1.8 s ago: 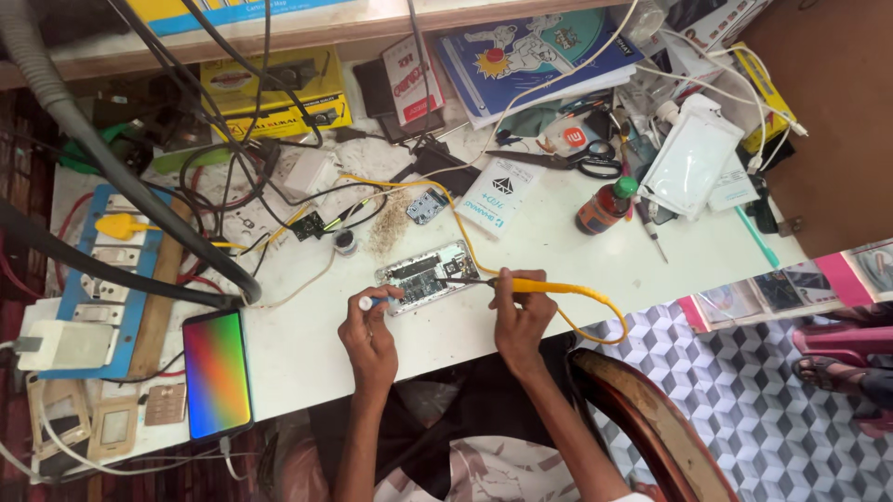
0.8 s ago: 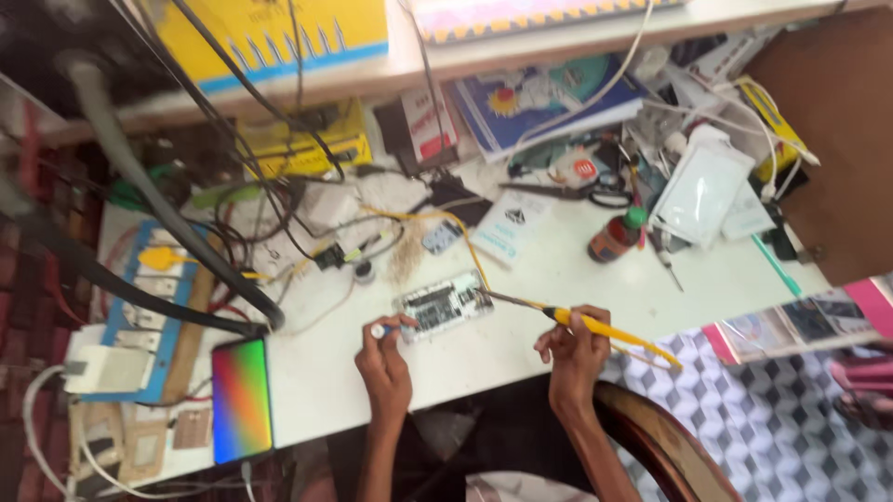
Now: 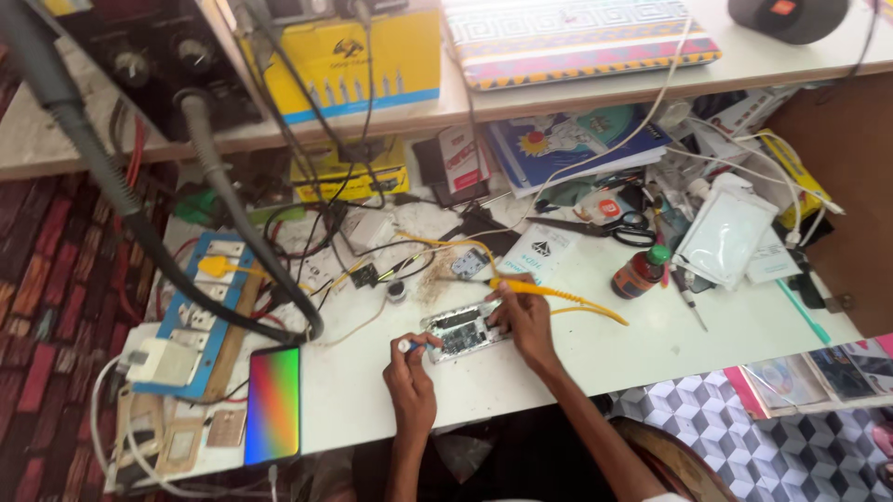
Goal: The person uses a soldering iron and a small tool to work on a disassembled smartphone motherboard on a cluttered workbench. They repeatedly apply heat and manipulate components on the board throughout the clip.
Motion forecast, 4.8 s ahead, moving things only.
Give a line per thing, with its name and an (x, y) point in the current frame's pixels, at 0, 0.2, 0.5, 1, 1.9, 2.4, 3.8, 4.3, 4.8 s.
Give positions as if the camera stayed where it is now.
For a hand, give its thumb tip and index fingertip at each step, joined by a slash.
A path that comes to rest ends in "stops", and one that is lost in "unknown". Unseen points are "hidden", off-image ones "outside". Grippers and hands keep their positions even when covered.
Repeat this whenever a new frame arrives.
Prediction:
yellow soldering iron: (525, 287) (538, 283) (576, 322) (564, 334) (567, 345) (563, 345) (568, 335) (523, 292) (515, 296)
small blue screwdriver with white cap: (414, 346) (414, 343) (407, 349) (408, 353) (398, 357) (402, 363) (402, 353) stops
left hand: (413, 345)/(423, 344) (414, 343)/(423, 340) (409, 350)/(417, 345) (407, 354)/(417, 349) (401, 359)/(410, 352) (403, 364)/(411, 357) (403, 352)/(413, 349) (402, 349)/(411, 347) (402, 342)/(411, 343)
right hand: (505, 287)/(498, 288) (534, 276)/(521, 280) (576, 316)/(557, 319) (558, 324)/(543, 331) (561, 334)/(546, 341) (554, 335)/(540, 342) (561, 323)/(549, 327) (513, 285)/(502, 284) (497, 288)/(489, 284)

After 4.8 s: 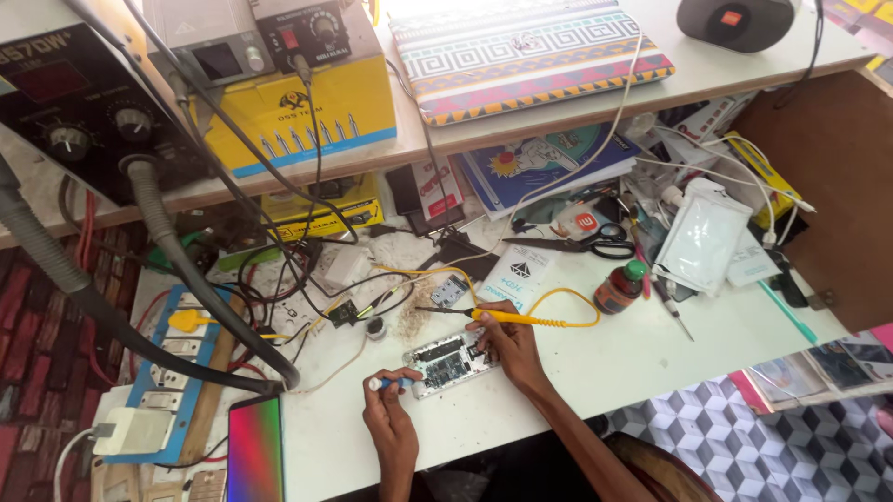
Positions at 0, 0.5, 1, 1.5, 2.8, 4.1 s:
yellow soldering iron: (501, 317) (533, 348) (527, 355) (520, 359) (544, 358) (560, 360)
small blue screwdriver with white cap: (388, 383) (378, 383) (525, 436) outside hidden (396, 381)
left hand: (390, 375)/(399, 375) (380, 360)/(383, 357) (635, 483)/(631, 465) outside/(726, 490) (529, 413)/(535, 413) (394, 380)/(406, 375)
right hand: (483, 311)/(475, 307) (524, 333)/(509, 330) (516, 342)/(501, 339) (506, 349)/(493, 347) (541, 340)/(520, 345) (555, 349)/(537, 352)

